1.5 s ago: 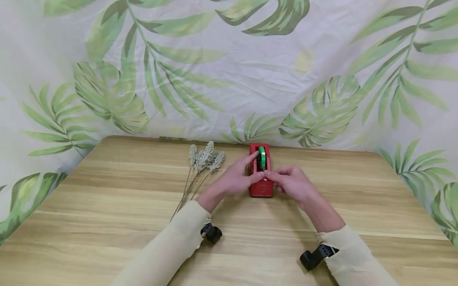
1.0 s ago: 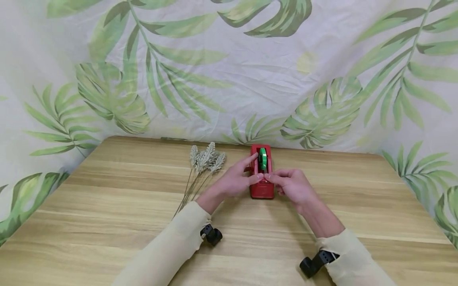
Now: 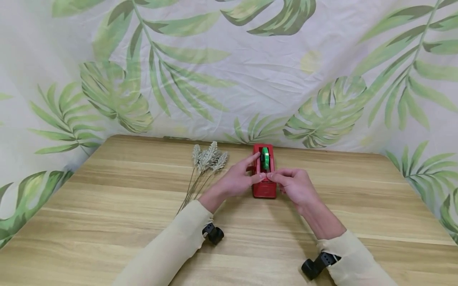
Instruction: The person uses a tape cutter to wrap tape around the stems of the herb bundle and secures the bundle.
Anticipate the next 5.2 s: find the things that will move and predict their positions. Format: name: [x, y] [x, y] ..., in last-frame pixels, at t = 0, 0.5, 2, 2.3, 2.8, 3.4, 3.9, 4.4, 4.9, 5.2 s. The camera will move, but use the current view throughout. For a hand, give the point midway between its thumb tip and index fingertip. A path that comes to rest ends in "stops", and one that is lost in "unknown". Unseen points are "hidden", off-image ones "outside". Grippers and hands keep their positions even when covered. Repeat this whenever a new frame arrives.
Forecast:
right hand: [260, 174] [260, 175] [260, 175] [260, 176] [260, 177] [259, 179] [260, 181] stops

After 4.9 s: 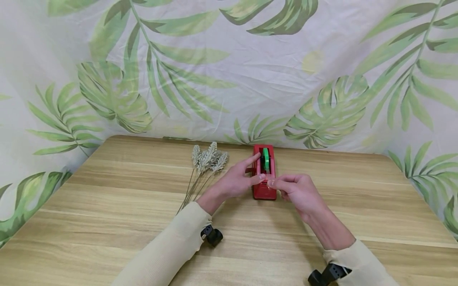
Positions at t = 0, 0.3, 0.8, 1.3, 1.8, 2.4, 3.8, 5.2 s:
strip of clear tape: [268, 178] [268, 178] [269, 179] [269, 180] [269, 182] [269, 184] [270, 188] [270, 190]
right hand: [260, 183] [260, 184] [260, 185] [262, 190] [263, 191] [262, 192] [263, 202] [266, 208]

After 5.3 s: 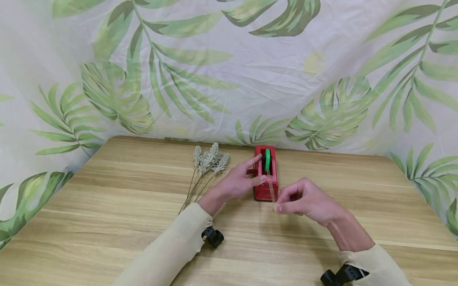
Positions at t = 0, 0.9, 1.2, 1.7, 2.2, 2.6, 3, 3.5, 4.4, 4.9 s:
dried herb bundle: [202, 176] [202, 176] [202, 176] [202, 176] [201, 176] [200, 177] [197, 177] [198, 175] [221, 188] [266, 203]
strip of clear tape: [272, 191] [271, 193] [272, 193] [271, 193] [272, 194] [272, 194] [272, 193] [275, 183] [285, 164] [285, 165]
left hand: [255, 164] [253, 163] [234, 157] [196, 172] [192, 179] [190, 185] [186, 185] [184, 183] [198, 189] [238, 200]
right hand: [268, 209] [267, 211] [267, 212] [267, 213] [268, 213] [268, 214] [269, 211] [270, 194] [284, 167] [287, 168]

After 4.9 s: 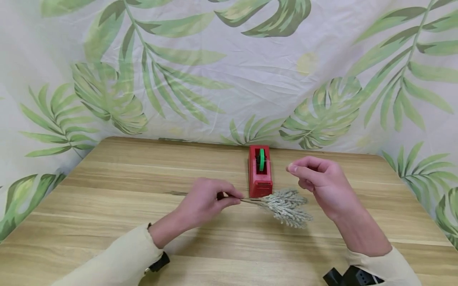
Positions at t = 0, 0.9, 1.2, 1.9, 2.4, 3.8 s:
dried herb bundle: [258, 202] [278, 188] [280, 189] [295, 173] [283, 177] [282, 180]
strip of clear tape: [278, 164] [272, 170] [269, 172] [268, 177] [267, 181] [266, 181]
left hand: [232, 200] [256, 190] [259, 190] [257, 185] stops
right hand: [280, 167] [269, 177] [264, 181] [262, 189] [260, 191] [256, 191]

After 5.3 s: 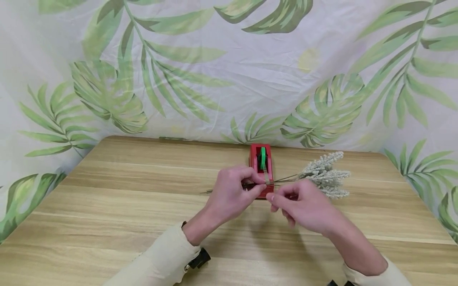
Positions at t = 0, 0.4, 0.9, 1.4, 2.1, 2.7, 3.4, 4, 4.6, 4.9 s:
dried herb bundle: [286, 180] [283, 185] [277, 187] [276, 192] [276, 192] [276, 191] [275, 194] stops
strip of clear tape: [267, 180] [267, 181] [266, 183] [266, 186] [266, 187] [266, 187] [265, 189] stops
left hand: [255, 186] [253, 189] [253, 190] [255, 194] [253, 194] [253, 192] [252, 194] [253, 196] stops
right hand: [261, 200] [274, 175] [268, 187] [271, 192] [270, 193] [267, 192] [269, 196] stops

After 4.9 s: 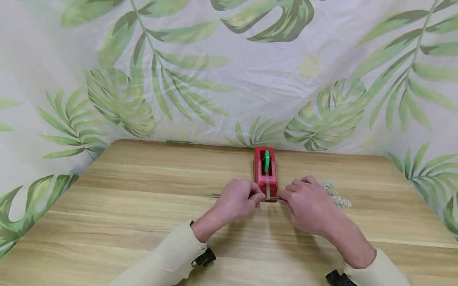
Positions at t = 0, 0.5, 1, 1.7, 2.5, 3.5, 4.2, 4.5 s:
left hand: [254, 199] [254, 197] [254, 196] [254, 194] [253, 193] stops

